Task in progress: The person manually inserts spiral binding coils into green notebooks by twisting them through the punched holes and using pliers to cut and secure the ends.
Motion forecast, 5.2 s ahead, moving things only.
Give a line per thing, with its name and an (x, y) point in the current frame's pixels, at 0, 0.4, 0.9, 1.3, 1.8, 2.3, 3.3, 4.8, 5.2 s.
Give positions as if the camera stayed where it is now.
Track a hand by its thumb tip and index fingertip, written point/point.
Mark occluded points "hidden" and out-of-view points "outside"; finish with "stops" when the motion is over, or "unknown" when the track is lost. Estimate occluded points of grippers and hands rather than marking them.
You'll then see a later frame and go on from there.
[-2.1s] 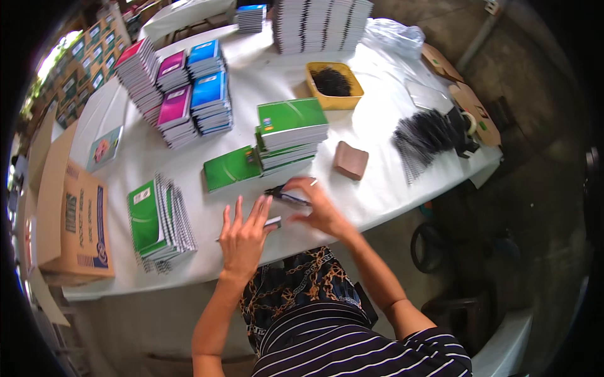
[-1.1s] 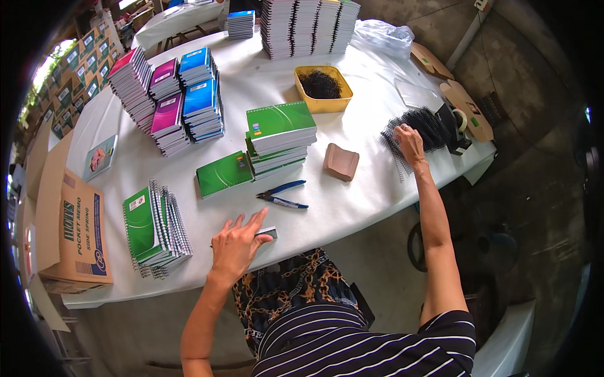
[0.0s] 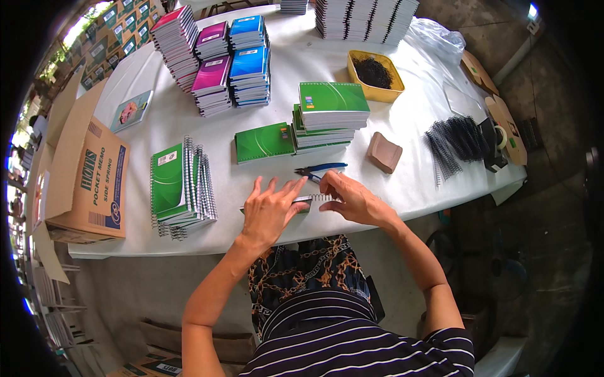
blue-handled pliers: (316, 172) (316, 172) (316, 172) (316, 172) (316, 172) (316, 172) (316, 172) (277, 217) (316, 180)
brown rubbing pad: (384, 152) (384, 152) (383, 152) (320, 201) (311, 192) (305, 190) (287, 188) (386, 158) (386, 158)
green notebook: (277, 206) (277, 208) (277, 211) (268, 217) (270, 213) (274, 208) (287, 206) (254, 185) (182, 161)
black spiral coil: (338, 198) (344, 197) (333, 199) (324, 217) (321, 215) (307, 202) (295, 201) (268, 182) (204, 159)
left hand: (306, 208)/(307, 178) (306, 209)/(314, 184) (305, 219)/(309, 195) (286, 225)/(292, 196) (284, 219)/(287, 173) (279, 213)/(269, 164) (276, 208)/(244, 162) (267, 207)/(253, 177) (213, 195)/(187, 156)
right hand: (322, 204)/(323, 195) (322, 202)/(323, 190) (382, 169)/(384, 143) (337, 211)/(321, 197) (332, 200)/(311, 190) (317, 199)/(306, 190) (299, 198)/(290, 187) (287, 224)/(280, 213) (317, 185)/(316, 175)

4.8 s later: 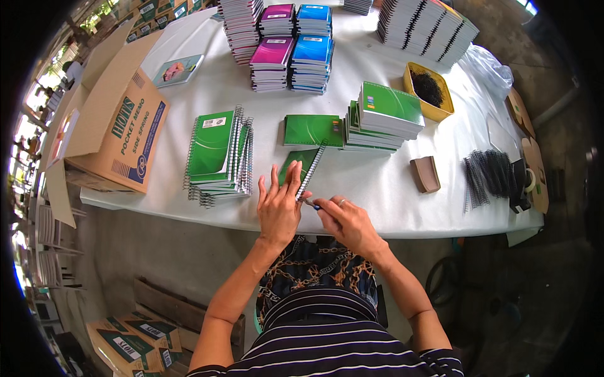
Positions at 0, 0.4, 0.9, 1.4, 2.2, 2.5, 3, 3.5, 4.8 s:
blue-handled pliers: (315, 206) (359, 180) (376, 182) stops
green notebook: (297, 171) (235, 129) (212, 145) stops
green notebook: (313, 130) (313, 130) (311, 127) (336, 196) (318, 200) (315, 202) (318, 198) (315, 201) (312, 206)
black spiral coil: (311, 171) (256, 133) (234, 140) stops
black spiral coil: hidden hidden hidden hidden hidden hidden hidden (377, 199) (367, 220)
left hand: (303, 195)/(298, 162) (258, 170)/(242, 125) (293, 209)/(277, 163) (321, 205)/(328, 176) (336, 202)/(350, 174) (333, 203)/(345, 175) (336, 200)/(346, 171) (340, 205)/(348, 174) (342, 222)/(353, 200)
right hand: (321, 216)/(317, 204) (357, 185)/(357, 175) (323, 150)/(319, 138) (350, 195)/(359, 174) (465, 171)/(470, 168) (466, 168)/(469, 167) (475, 160)/(475, 154) (367, 202)/(364, 191) (409, 191)/(398, 174)

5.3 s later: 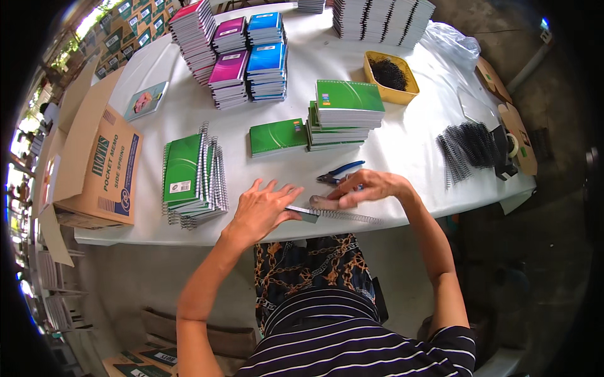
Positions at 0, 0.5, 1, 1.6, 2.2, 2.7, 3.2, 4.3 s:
brown rubbing pad: (332, 202) (328, 184) (318, 180) (315, 173) (305, 177) (303, 175) (392, 159) (392, 159)
green notebook: (285, 213) (289, 204) (291, 197) (300, 194) (303, 196) (305, 197) (278, 183) (201, 150)
black spiral coil: (343, 216) (343, 201) (333, 197) (320, 186) (318, 189) (316, 192) (287, 180) (218, 147)
left hand: (297, 219)/(300, 186) (298, 208)/(293, 179) (294, 201)/(289, 161) (294, 195)/(255, 151) (288, 194)/(258, 153) (289, 195)/(266, 162) (277, 202)/(270, 174) (210, 175)/(200, 138)
right hand: (352, 201)/(337, 192) (335, 188)/(323, 183) (331, 179)/(320, 177) (324, 170)/(316, 173) (310, 176)/(309, 175) (311, 178)/(309, 172) (346, 177)/(343, 158) (327, 183)/(327, 171)

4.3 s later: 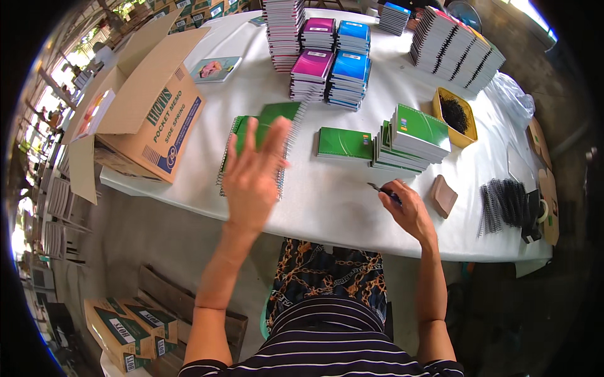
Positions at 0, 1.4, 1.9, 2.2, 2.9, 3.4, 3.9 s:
brown rubbing pad: (443, 196) (443, 196) (443, 196) (443, 196) (443, 189) (455, 197) (455, 197)
green notebook: (274, 134) (249, 148) stops
green notebook: (345, 142) (345, 142) (348, 170) (351, 203) (336, 217) (344, 215) (340, 212)
black spiral coil: (293, 137) (271, 145) stops
left hand: (280, 161)/(286, 123) (220, 130)/(210, 115) (351, 214)/(344, 177) (341, 220)/(350, 188) (362, 228)/(370, 194) (363, 223)/(371, 192) (360, 222)/(371, 189)
right hand: (380, 201)/(382, 190) (310, 146)/(317, 117) (359, 170)/(362, 170) (373, 201)/(381, 183) (427, 197)/(439, 183) (483, 195)/(487, 195) (441, 200)/(442, 190)

